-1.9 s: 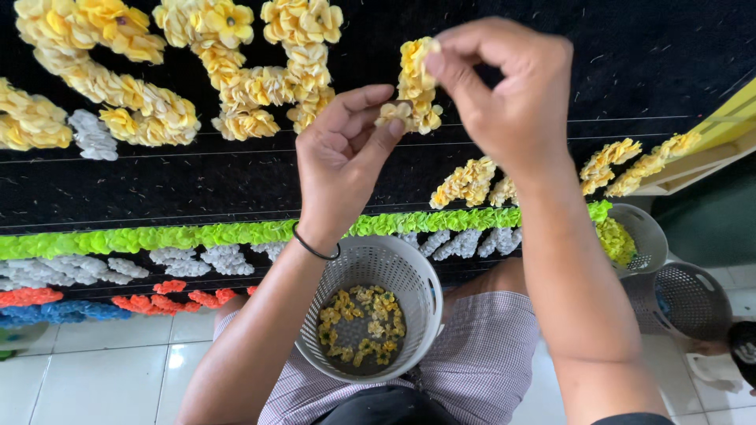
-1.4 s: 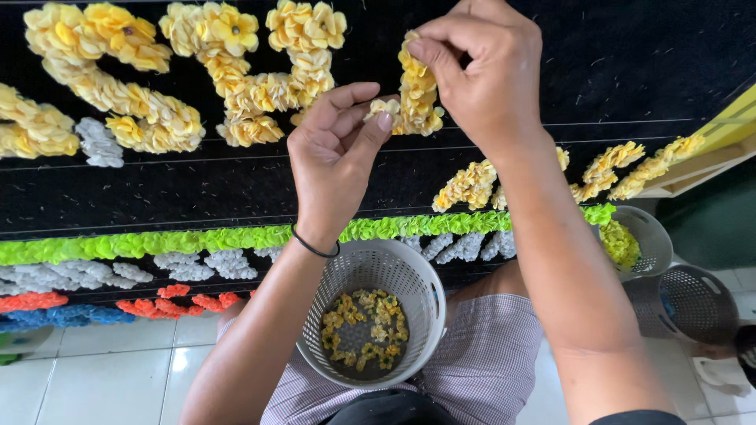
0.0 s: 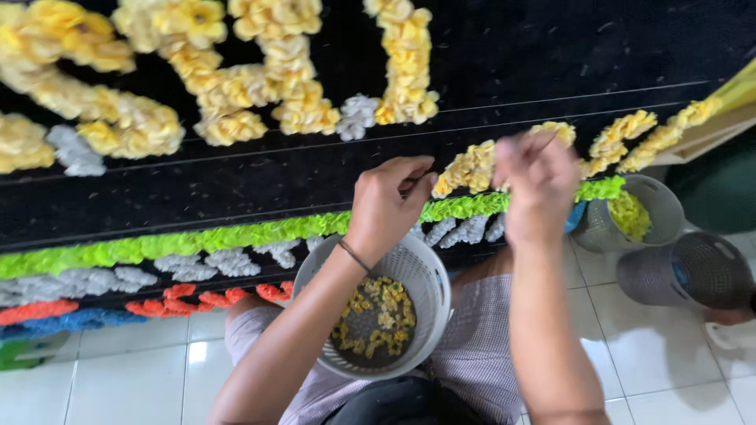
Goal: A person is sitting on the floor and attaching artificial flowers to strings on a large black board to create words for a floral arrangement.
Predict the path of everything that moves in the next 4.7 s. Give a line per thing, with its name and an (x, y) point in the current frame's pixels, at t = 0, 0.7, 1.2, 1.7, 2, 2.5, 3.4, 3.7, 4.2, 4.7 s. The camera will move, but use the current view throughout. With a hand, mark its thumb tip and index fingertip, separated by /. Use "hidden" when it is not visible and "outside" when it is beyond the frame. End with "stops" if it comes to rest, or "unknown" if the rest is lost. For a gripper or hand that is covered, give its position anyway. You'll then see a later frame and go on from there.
yellow artificial flower: (442, 187) (458, 181) (457, 110) (398, 2) outside outside hidden hidden hidden hidden
yellow artificial flower: hidden hidden hidden (395, 158) (368, 89) (434, 22) hidden hidden hidden hidden
yellow artificial flower: hidden hidden hidden hidden hidden (364, 88) (390, 128) (402, 157) (397, 169) (392, 216)
left hand: (435, 183)/(434, 167) (451, 192)/(456, 187) (473, 178)/(474, 175) (388, 169)/(385, 164) (360, 103)/(354, 100) (366, 100)/(361, 81) (388, 140)/(393, 120) (408, 163)/(411, 150) (402, 176)/(404, 168) (397, 222)/(399, 216)
right hand: (502, 147)/(508, 162) (448, 202)/(451, 192) (461, 114)/(458, 105) (399, 4)/(409, 24) (403, 71)/(405, 61) (437, 17)/(434, 19) (417, 130)/(420, 116) (427, 144)/(426, 130) (446, 120)/(441, 115) (453, 142)/(457, 130)

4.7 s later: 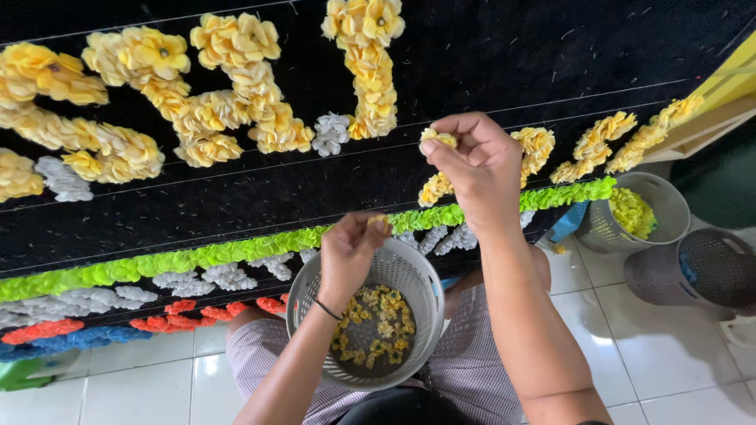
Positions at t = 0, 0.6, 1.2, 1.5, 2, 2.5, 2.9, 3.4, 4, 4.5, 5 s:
yellow artificial flower: (379, 223) (395, 241) (395, 244) (392, 243) (391, 242) (388, 244) (385, 220) (365, 103) (369, 12) (369, 12) hidden
pale yellow artificial flower: (437, 139) (394, 136) (390, 125) (392, 123) (392, 123) (415, 41) (365, 20) hidden hidden hidden hidden
left hand: (384, 229)/(386, 223) (398, 250)/(400, 248) (400, 252)/(401, 247) (397, 250)/(399, 247) (399, 251)/(398, 249) (390, 249)/(394, 249) (389, 231)/(391, 226) (374, 136)/(345, 64) (360, 102)/(338, 44) (320, 25)/(328, 46) (431, 198)/(426, 184)
right hand: (429, 149)/(432, 137) (400, 136)/(403, 135) (391, 121)/(396, 132) (411, 142)/(432, 154) (399, 113)/(419, 123) (415, 42)/(438, 27) (374, 33)/(374, 34) (370, 96)/(372, 98) (387, 5)/(423, 29) (379, 12)/(393, 42) (440, 264)/(441, 272)

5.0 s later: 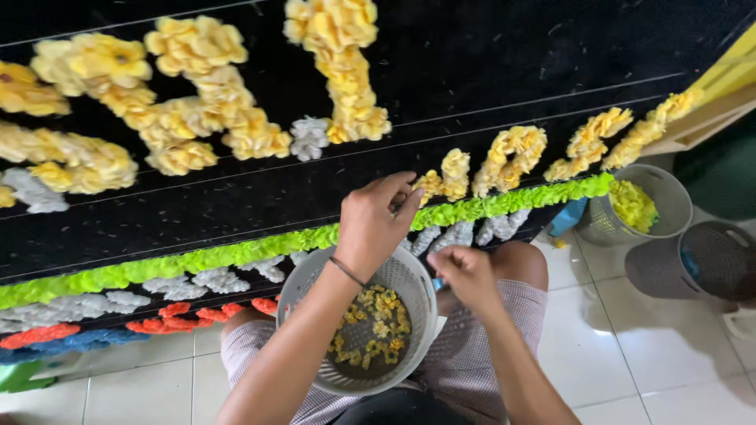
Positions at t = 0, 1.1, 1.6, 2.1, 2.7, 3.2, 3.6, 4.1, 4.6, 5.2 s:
yellow artificial flower: hidden (386, 217) (424, 137) (414, 115) stops
pale yellow artificial flower: hidden hidden (388, 190) (400, 177) (412, 135) (406, 105) (408, 106) hidden hidden hidden
yellow artificial flower: hidden hidden (367, 196) (382, 183) (381, 174) (383, 167) (405, 151) (398, 92) (405, 95) hidden
yellow artificial flower: hidden hidden hidden hidden hidden hidden hidden (419, 194) (427, 201) (386, 157)
left hand: (421, 200)/(415, 185) (401, 235)/(399, 198) (388, 199)/(387, 186) (400, 187)/(401, 182) (395, 183)/(394, 153) (397, 176)/(400, 168) (431, 179)/(387, 108) (429, 201)/(426, 175) (429, 205)/(430, 207) (390, 168)/(391, 152)
right hand: (434, 265)/(435, 274) (402, 224)/(398, 219) (435, 131)/(426, 134) (417, 108)/(422, 114) (421, 128)/(422, 133) (410, 96)/(416, 109) (404, 147)/(408, 152) (395, 88)/(407, 98) (442, 107)/(446, 108) (394, 103)/(399, 108)

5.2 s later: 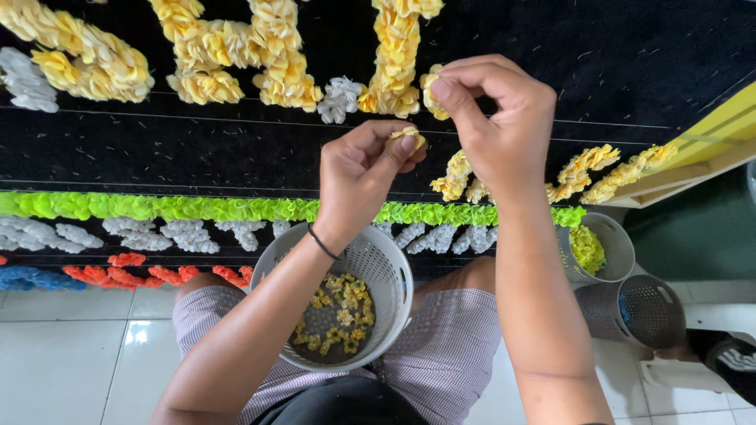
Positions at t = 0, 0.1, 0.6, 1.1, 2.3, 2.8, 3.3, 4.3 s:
pale yellow artificial flower: (435, 86) (432, 78) (435, 71) hidden hidden hidden hidden hidden
yellow artificial flower: (409, 138) (408, 137) (432, 105) (430, 63) (436, 60) hidden hidden hidden
pale yellow artificial flower: hidden hidden hidden hidden (438, 157) (426, 46) (424, 39) hidden
small bunch of yellow flowers: hidden hidden hidden hidden (406, 163) (384, 129) (385, 127) (365, 106)
left hand: (412, 148)/(415, 134) (411, 146)/(416, 138) (439, 147)/(414, 70) (436, 166)/(436, 93) (427, 175)/(427, 161) (393, 135)/(396, 124) (395, 132)/(399, 121) (372, 116)/(378, 105)
right hand: (437, 84)/(439, 90) (434, 73)/(435, 78) (435, 100)/(439, 102) (430, 60)/(438, 68) (439, 157)/(434, 159) (427, 47)/(428, 54) (426, 40)/(428, 48) (439, 64)/(439, 66)

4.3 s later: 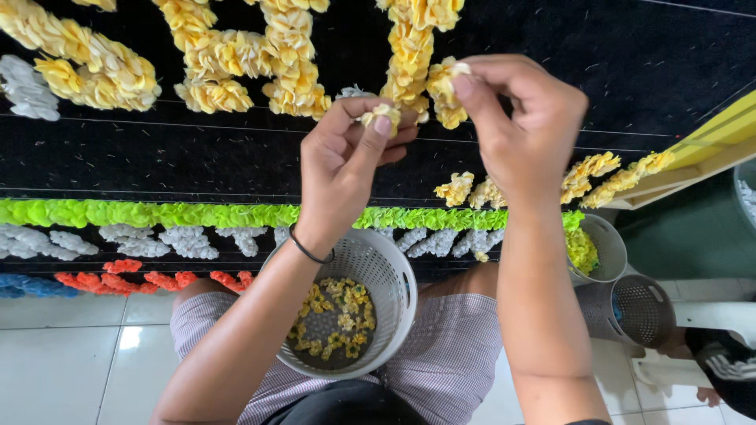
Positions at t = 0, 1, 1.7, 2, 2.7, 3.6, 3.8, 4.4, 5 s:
small bunch of yellow flowers: (382, 118) (442, 55) hidden hidden hidden hidden hidden hidden hidden
small bunch of yellow flowers: hidden hidden hidden (432, 211) (409, 194) (381, 115) (393, 117) (392, 153) (392, 193)
pale yellow artificial flower: hidden hidden hidden hidden hidden (414, 104) (446, 60) hidden hidden
left hand: (389, 128)/(393, 116) (426, 175)/(427, 142) (460, 202)/(458, 193) (433, 224)/(439, 219) (425, 203)/(424, 193) (406, 124)/(409, 113) (406, 131)/(407, 104) (398, 164)/(414, 141) (405, 207)/(413, 192)
right hand: (457, 77)/(456, 80) (440, 54)/(446, 52) (425, 272)/(426, 280) (473, 212)/(475, 208) (438, 195)/(433, 196) (418, 113)/(424, 104) (456, 51)/(452, 60) (408, 157)/(406, 159) (469, 173)/(464, 173)

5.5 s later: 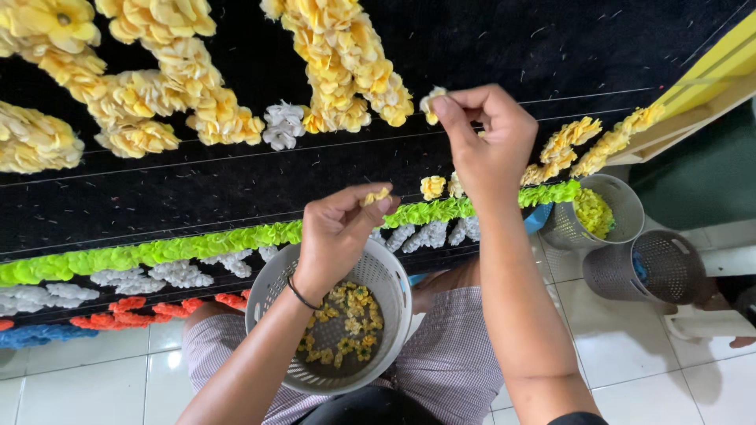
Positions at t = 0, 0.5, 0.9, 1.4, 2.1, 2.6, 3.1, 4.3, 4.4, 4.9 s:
small bunch of yellow flowers: (377, 196) (399, 202) (400, 213) (409, 211) (433, 204) (438, 202) (450, 201) (440, 102) (441, 97) (443, 103)
yellow artificial flower: hidden hidden hidden hidden hidden hidden (440, 187) (437, 185) (437, 186) (439, 161)
left hand: (387, 209)/(391, 193) (391, 221)/(399, 189) (389, 210)/(392, 209) (393, 214)/(399, 223) (419, 210)/(424, 220) (426, 201)/(433, 211) (427, 203)/(430, 207) (437, 192)/(434, 189) (437, 187)/(438, 187) (437, 178)/(434, 168)
right hand: (437, 101)/(443, 109) (404, 201)/(399, 206) (400, 220)/(400, 210) (414, 214)/(413, 218) (438, 213)/(437, 214) (442, 209)/(440, 207) (455, 204)/(451, 204) (448, 106)/(447, 114) (448, 100)/(445, 107) (453, 164)/(449, 160)

